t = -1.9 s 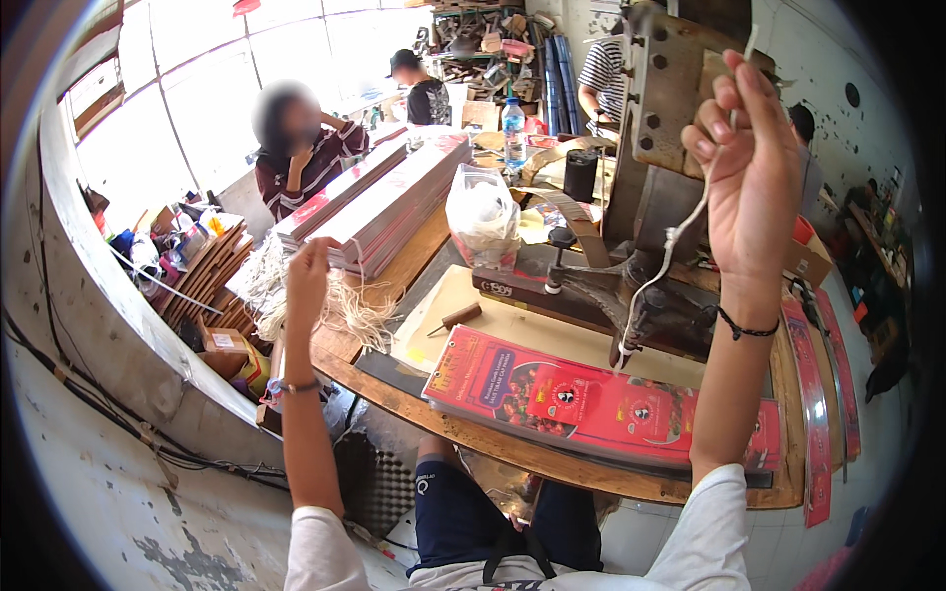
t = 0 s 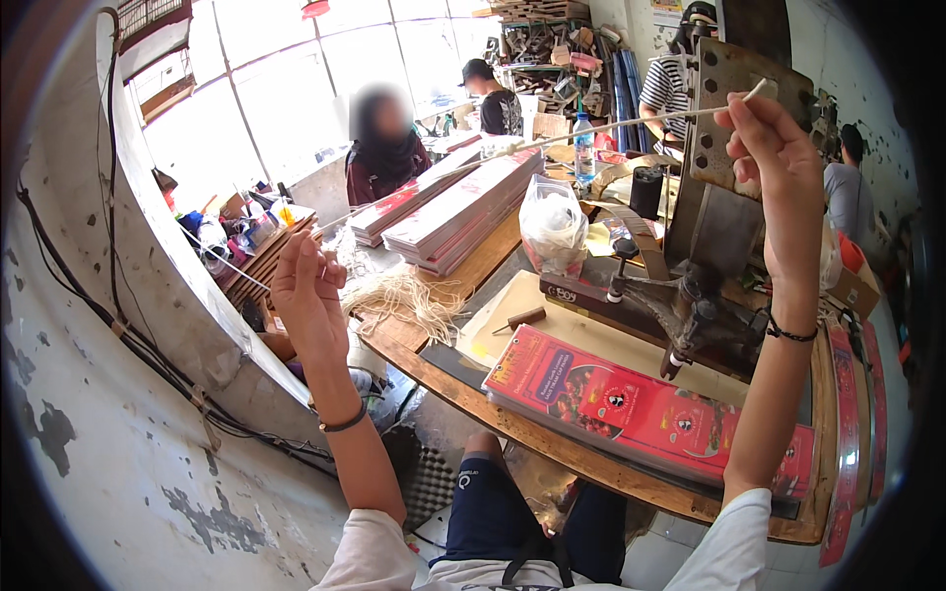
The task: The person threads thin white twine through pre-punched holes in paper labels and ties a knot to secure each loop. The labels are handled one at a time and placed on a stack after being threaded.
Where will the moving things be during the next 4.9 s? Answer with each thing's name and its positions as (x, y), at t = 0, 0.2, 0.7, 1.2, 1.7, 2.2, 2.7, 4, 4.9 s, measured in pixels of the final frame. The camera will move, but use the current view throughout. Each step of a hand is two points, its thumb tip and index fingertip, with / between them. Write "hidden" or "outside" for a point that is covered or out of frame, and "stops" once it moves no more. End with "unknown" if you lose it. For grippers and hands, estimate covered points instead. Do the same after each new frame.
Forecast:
white knotted twine: (517, 148) (512, 149) (474, 174) (522, 243) (549, 167) (504, 202) (719, 274) (522, 302) (515, 288)
left hand: (303, 241)/(307, 233) (299, 244)/(301, 234) (280, 252)/(298, 259) (343, 248)/(348, 246) (337, 260)/(356, 287) (335, 275)/(353, 307) (364, 297)/(375, 301) (500, 311)/(528, 317) (497, 302)/(511, 296)
right hand: (736, 108)/(724, 99) (733, 111)/(720, 99) (712, 116)/(700, 120) (690, 123)/(674, 117) (713, 106)/(706, 117) (732, 115)/(718, 110) (750, 112)/(729, 106) (692, 129)/(682, 125) (685, 136)/(674, 133)

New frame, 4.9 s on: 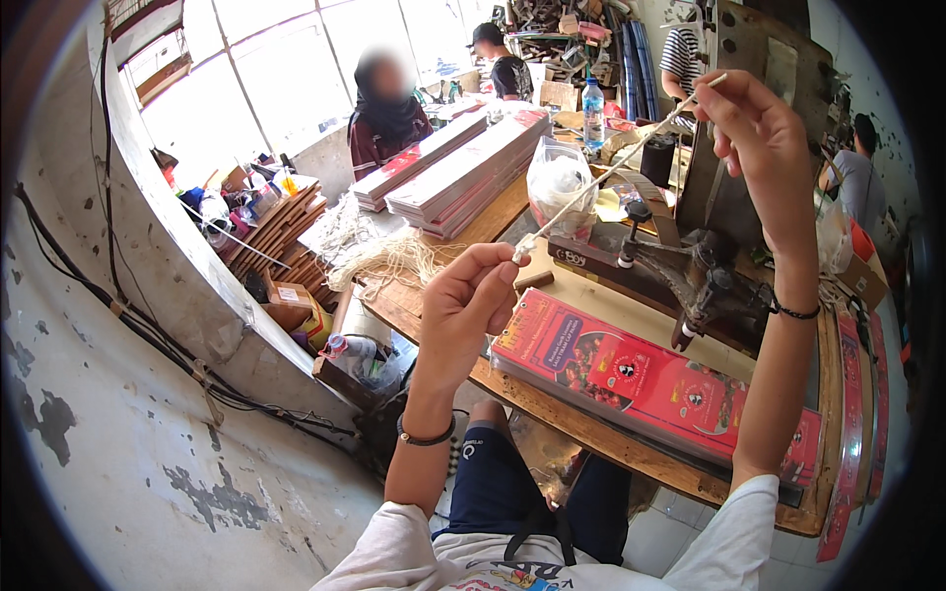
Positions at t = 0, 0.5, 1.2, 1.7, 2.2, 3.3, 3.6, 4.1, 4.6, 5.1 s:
white knotted twine: (525, 245) (511, 250) (590, 173) (748, 261) (571, 341) (627, 355) (626, 352) (626, 353) (617, 353) (563, 298)
long red printed paper label: (659, 380) (659, 380) (659, 380) (659, 380) (651, 376) (631, 370) (631, 368) (632, 369) (639, 374) (607, 357)
left hand: (505, 261)/(520, 255) (499, 261)/(509, 249) (472, 258)/(483, 256) (520, 323)/(515, 311) (522, 293)/(525, 278) (526, 305)/(536, 291) (523, 304)/(534, 291) (522, 304)/(533, 296) (510, 298)/(515, 297) (465, 285)/(473, 283)
right hand: (705, 93)/(693, 91) (704, 96)/(686, 89) (742, 81)/(724, 73) (795, 78)/(768, 56) (540, 258)/(534, 254) (543, 290)/(543, 283) (543, 291)/(546, 286) (536, 298)/(529, 298) (557, 300)/(553, 300) (646, 326)/(632, 333)

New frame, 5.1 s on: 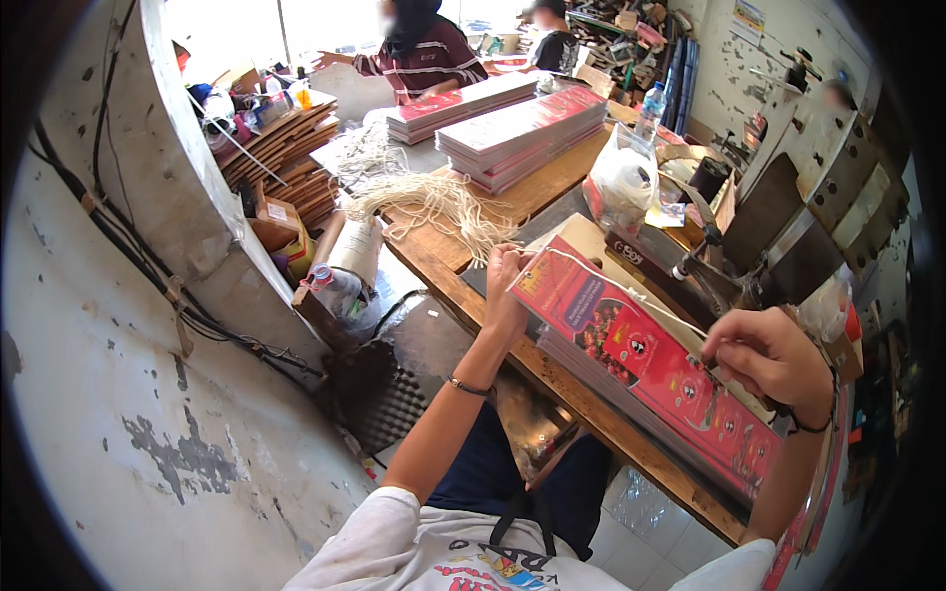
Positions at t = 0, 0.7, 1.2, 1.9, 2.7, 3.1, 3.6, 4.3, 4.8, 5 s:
white knotted twine: (636, 295) (560, 239) (562, 256) (530, 287) (564, 290) (564, 293) (566, 294) (553, 309) (552, 327) (555, 322)
long red printed paper label: (652, 362) (641, 355) (641, 357) (622, 360) (654, 385) (644, 382) (645, 383) (644, 379) (659, 381) (665, 380)
left hand: (516, 250)/(524, 250) (494, 273)/(525, 263) (482, 278)/(506, 270) (454, 274)/(464, 295) (553, 348)/(539, 324) (546, 366)/(539, 331) (547, 364)/(537, 330) (534, 363)/(538, 330) (530, 338)/(534, 329) (538, 329)/(539, 321)
right hand: (722, 348)/(708, 351) (606, 238)/(584, 246) (602, 250)/(576, 251) (546, 306)/(538, 290) (571, 301)/(566, 287) (571, 323)/(565, 309) (570, 338)/(565, 321) (565, 343)/(549, 325) (553, 349)/(550, 310) (552, 366)/(556, 301)

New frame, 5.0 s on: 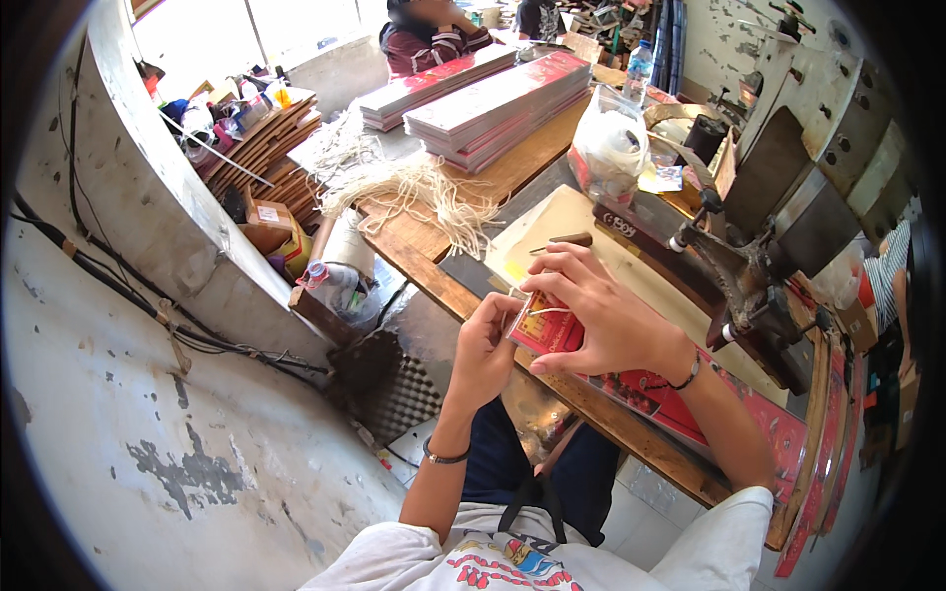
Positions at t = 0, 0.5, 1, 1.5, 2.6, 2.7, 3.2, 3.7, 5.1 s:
white knotted twine: (540, 310) (555, 298) (543, 300) (546, 296) (539, 304) (539, 304) (549, 305) (551, 301) (560, 300)
long red printed paper label: (661, 374) (679, 372) (689, 385) stops
left hand: (522, 319)/(522, 310) (520, 260)/(522, 259) (512, 261)/(514, 255) (508, 259)/(519, 243) (525, 274)/(527, 260) (523, 274)/(526, 261) (524, 282)/(526, 276) (531, 287)/(525, 278) (542, 269)/(551, 265)
right hand: (536, 362)/(535, 290) (578, 351)/(571, 274) (544, 283)/(540, 268) (547, 267)/(540, 253) (541, 276)/(535, 270) (538, 277)/(533, 271) (542, 279)/(540, 265) (543, 279)/(537, 267) (574, 271)/(562, 252)

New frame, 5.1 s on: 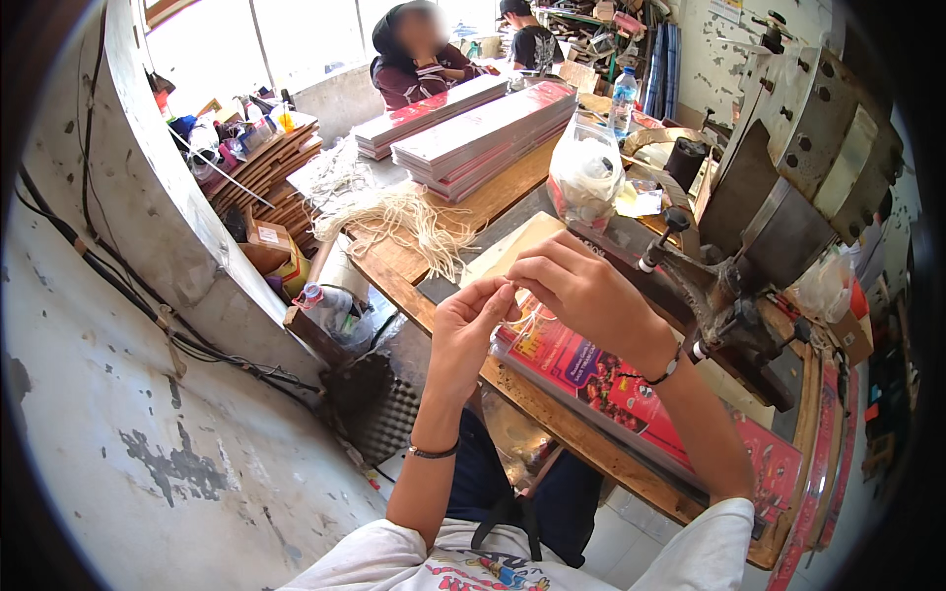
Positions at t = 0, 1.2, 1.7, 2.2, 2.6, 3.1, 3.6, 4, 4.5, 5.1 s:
white knotted twine: (520, 316) (525, 317) (528, 318) (532, 318) (530, 306) (526, 309) (533, 307) (516, 308) (509, 299) (517, 313)
left hand: (505, 288)/(515, 284) (511, 299)/(521, 299) (512, 301)/(521, 299) (516, 302)/(522, 301) (517, 304)/(524, 303) (497, 286)/(509, 274) (522, 300)/(528, 296) (515, 304)/(511, 287) (505, 307)/(500, 289) (511, 309)/(510, 298)
right hand: (532, 288)/(520, 270) (527, 302)/(530, 290) (534, 303)/(528, 291) (536, 294)/(537, 286) (543, 257)/(545, 248) (538, 269)/(538, 259) (544, 266)/(542, 256) (522, 293)/(517, 286) (524, 283)/(523, 274) (521, 290)/(518, 282)

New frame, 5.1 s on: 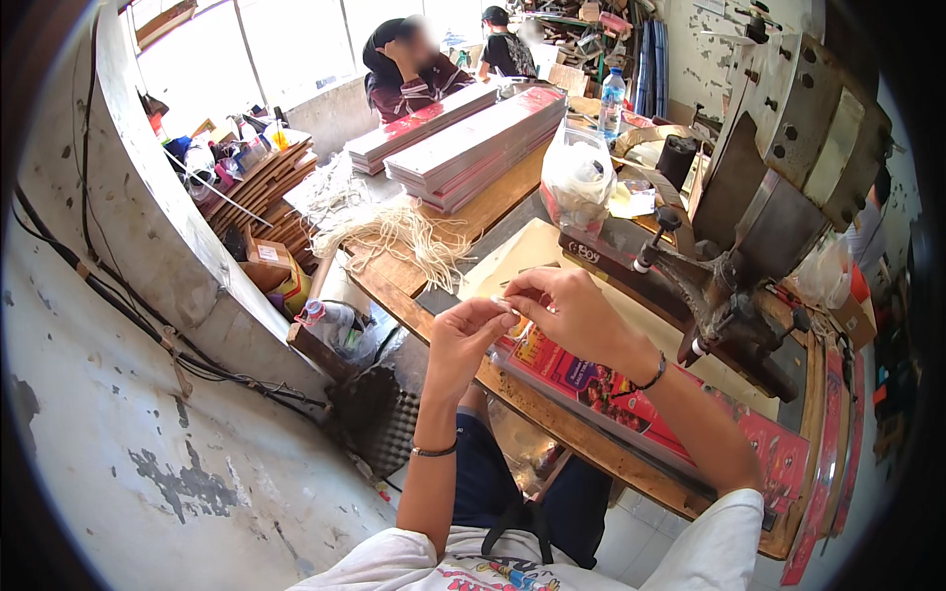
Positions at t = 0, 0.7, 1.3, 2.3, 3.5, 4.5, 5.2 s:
white knotted twine: (514, 322) (507, 326) (503, 321) (524, 317) (506, 322) (488, 306) (516, 328)
left hand: (508, 318)/(507, 308) (499, 306)/(498, 301) (490, 310)/(497, 303) (516, 313)/(516, 303) (499, 302)/(504, 296) (465, 280)/(493, 278) (494, 318)/(516, 292)
right hand: (517, 299)/(514, 291) (517, 309)/(520, 303) (510, 310)/(507, 301) (530, 297)/(534, 295) (514, 311)/(517, 300) (501, 317)/(500, 313) (643, 460)/(654, 375)

